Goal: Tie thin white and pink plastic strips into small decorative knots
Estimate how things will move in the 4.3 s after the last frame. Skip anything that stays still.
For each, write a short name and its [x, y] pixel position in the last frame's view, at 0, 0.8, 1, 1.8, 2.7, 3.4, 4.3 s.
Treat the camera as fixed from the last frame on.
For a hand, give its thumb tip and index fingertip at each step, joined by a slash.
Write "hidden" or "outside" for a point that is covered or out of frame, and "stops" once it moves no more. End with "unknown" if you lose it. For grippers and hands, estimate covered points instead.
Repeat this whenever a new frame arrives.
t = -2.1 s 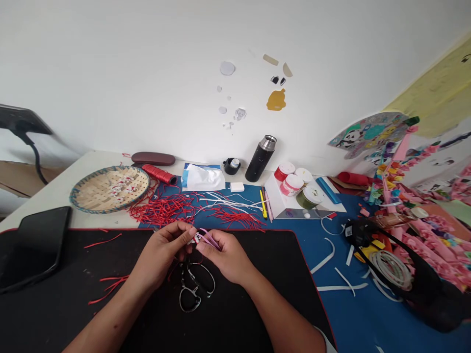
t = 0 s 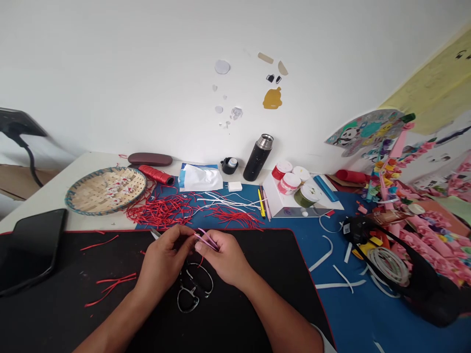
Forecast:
pink tweezers: [210, 243] [207, 248] [207, 248] [213, 236] stops
left hand: [199, 236]/[196, 237] [195, 229]/[185, 237] [194, 229]/[183, 236] [195, 234]/[190, 238] [205, 239]/[199, 244] stops
right hand: [196, 244]/[201, 252] [192, 251]/[196, 261] [193, 250]/[198, 258] [199, 238]/[201, 243] stops

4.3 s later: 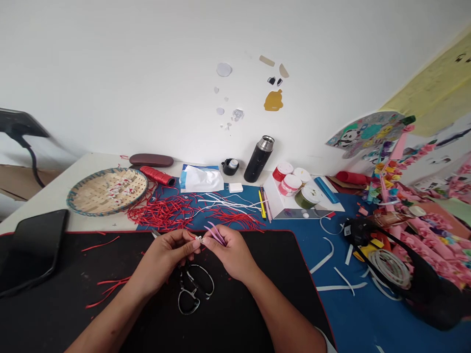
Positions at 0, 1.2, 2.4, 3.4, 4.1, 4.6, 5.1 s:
small white and pink knot: [199, 239] [177, 225] stops
pink tweezers: [217, 235] [208, 245] [207, 254] [209, 245] [205, 243] stops
left hand: [206, 240]/[198, 248] [179, 226]/[179, 233] [183, 231]/[182, 235] [181, 229]/[181, 234] [180, 226]/[181, 233] [181, 227]/[182, 234] [180, 226]/[178, 233]
right hand: [202, 239]/[205, 243] [207, 246]/[202, 241] [209, 251]/[206, 245] [211, 244]/[208, 243] [213, 244]/[210, 247] [204, 263]/[200, 259] [185, 295]/[188, 272]

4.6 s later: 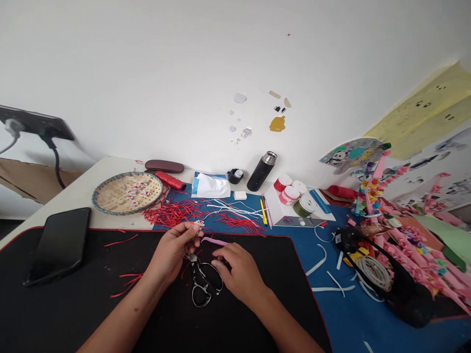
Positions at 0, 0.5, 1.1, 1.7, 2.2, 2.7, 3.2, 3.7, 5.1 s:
small white and pink knot: [199, 224] [197, 224] [193, 221] [185, 217] [183, 216] [189, 218] stops
black-handled scissors: [197, 267] [196, 267] [198, 266] [205, 268] [208, 270] [210, 266] [210, 265] stops
left hand: [202, 226]/[199, 233] [201, 225]/[195, 232] [196, 221]/[193, 228] [187, 217]/[188, 222] [185, 217]/[185, 219] [191, 218]/[190, 224] stops
right hand: [215, 261]/[211, 258] [197, 290]/[200, 269] [209, 291]/[199, 276] [197, 299]/[201, 270] [200, 303]/[205, 262] [206, 291]/[207, 253] [200, 294]/[207, 255] [200, 296]/[203, 256] [207, 295]/[206, 259]

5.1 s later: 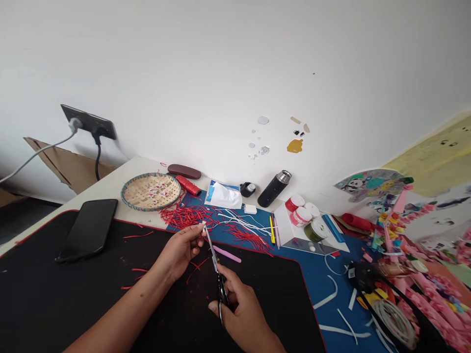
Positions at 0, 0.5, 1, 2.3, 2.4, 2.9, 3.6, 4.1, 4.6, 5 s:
left hand: [209, 224]/[204, 230] [207, 226]/[204, 230] [209, 225]/[205, 232] [210, 226]/[205, 231] [210, 227]/[205, 231] [212, 226]/[205, 233] [214, 229]/[206, 234] [214, 231]/[205, 237] stops
right hand: [210, 307]/[212, 267] [208, 308]/[207, 275] [203, 310]/[208, 275] [206, 306]/[205, 276] [205, 305]/[205, 276] [220, 307]/[207, 274] [223, 302]/[209, 271] [224, 303]/[209, 275] [217, 301]/[206, 278] [213, 303]/[203, 284]

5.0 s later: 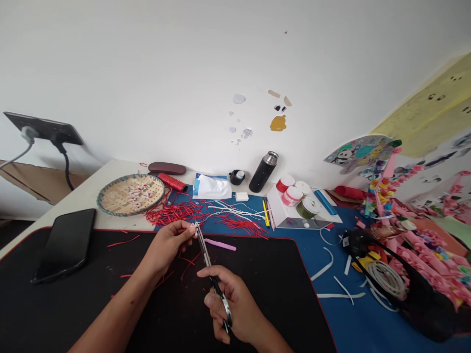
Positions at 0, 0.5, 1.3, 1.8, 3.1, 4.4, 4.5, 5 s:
small white and pink knot: [196, 226] [198, 225] [212, 242] [211, 242] [212, 243] [188, 222] stops
black-handled scissors: [210, 271] [227, 259] [225, 239] [226, 240] [229, 238] [220, 261] [220, 261] [213, 265]
left hand: [201, 227]/[193, 234] [203, 226]/[198, 231] [216, 242]/[215, 241] [217, 240]/[212, 248] [215, 245]/[212, 251] [194, 222]/[193, 231] stops
right hand: [203, 297]/[196, 279] [218, 265]/[213, 258] [214, 239]/[214, 243] [215, 240]/[215, 246] [219, 240]/[219, 246] [208, 288]/[209, 256] [209, 295]/[208, 260] [206, 311]/[203, 268]

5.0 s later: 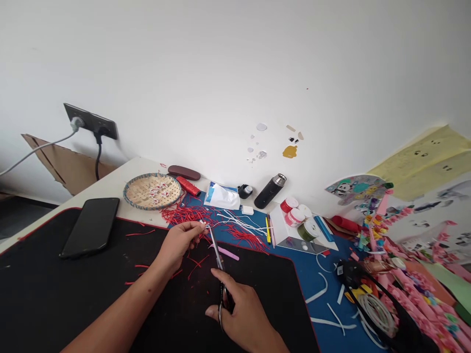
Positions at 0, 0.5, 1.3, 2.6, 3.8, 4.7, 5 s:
small white and pink knot: [203, 225] [205, 226] [205, 227] [205, 224] [217, 234] [222, 240] [222, 241]
black-handled scissors: [221, 269] [222, 267] [222, 268] [221, 266] [207, 284] stops
left hand: [210, 224]/[206, 232] [212, 227]/[208, 233] [210, 228]/[208, 233] [209, 221]/[204, 228] [226, 235]/[219, 238] [227, 239]/[219, 249] [226, 241]/[219, 248]
right hand: [209, 313]/[209, 271] [209, 306]/[210, 268] [210, 302]/[210, 266] [208, 299]/[210, 268] [221, 232]/[219, 241] [224, 236]/[221, 244] [225, 236]/[223, 246]

